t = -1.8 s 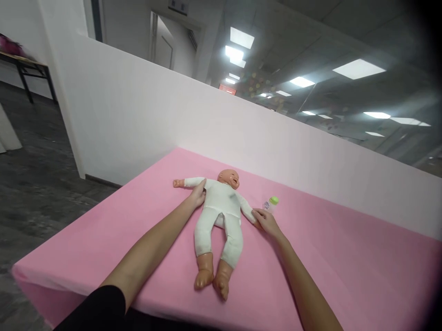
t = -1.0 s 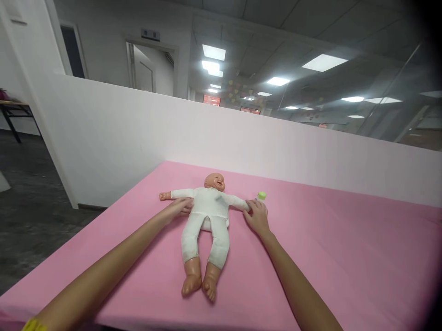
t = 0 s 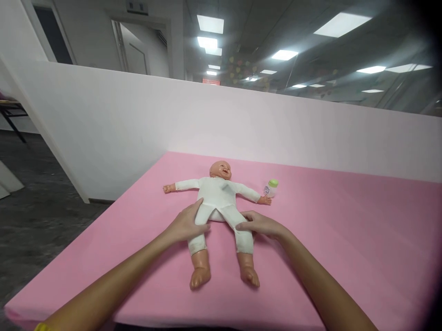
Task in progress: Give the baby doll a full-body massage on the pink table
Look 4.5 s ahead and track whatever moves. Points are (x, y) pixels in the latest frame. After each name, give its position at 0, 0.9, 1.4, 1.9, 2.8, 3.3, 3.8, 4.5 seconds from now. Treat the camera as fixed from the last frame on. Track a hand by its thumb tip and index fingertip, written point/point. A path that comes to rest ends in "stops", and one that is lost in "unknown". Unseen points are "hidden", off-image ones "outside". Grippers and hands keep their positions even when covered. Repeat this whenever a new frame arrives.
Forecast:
left hand: (208, 225)/(203, 196) (207, 179)/(207, 177) (218, 165)/(218, 161) (215, 167)/(217, 164) stops
right hand: (236, 227)/(235, 227) (239, 184)/(237, 190) (226, 166)/(225, 163) (226, 168)/(224, 168) stops

